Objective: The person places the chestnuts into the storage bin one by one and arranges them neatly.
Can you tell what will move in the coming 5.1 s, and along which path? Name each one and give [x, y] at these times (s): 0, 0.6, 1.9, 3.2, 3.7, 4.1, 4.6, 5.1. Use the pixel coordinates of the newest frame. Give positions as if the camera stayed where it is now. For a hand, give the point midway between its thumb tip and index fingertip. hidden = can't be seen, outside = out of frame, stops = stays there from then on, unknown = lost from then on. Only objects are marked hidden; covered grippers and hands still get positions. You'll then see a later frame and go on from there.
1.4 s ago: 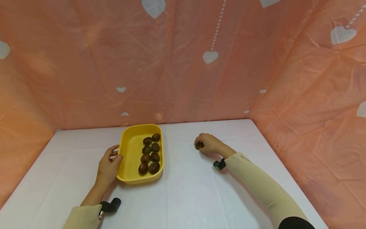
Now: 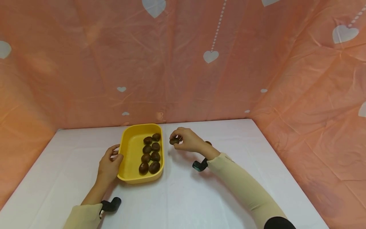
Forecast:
brown chestnut: [174, 141] [154, 148] [132, 165] [133, 170] stops
right hand: [170, 143] [150, 150] [127, 167] [127, 169] [137, 157] [163, 145] [194, 141] [202, 145]

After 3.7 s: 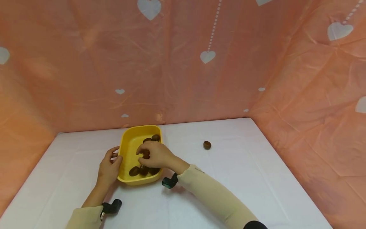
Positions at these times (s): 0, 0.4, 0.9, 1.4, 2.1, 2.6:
brown chestnut: [207, 145] [207, 145] [207, 144] [207, 143] [196, 141] [176, 142]
right hand: [136, 158] [163, 146] [194, 141] [201, 145] [191, 143] [171, 143]

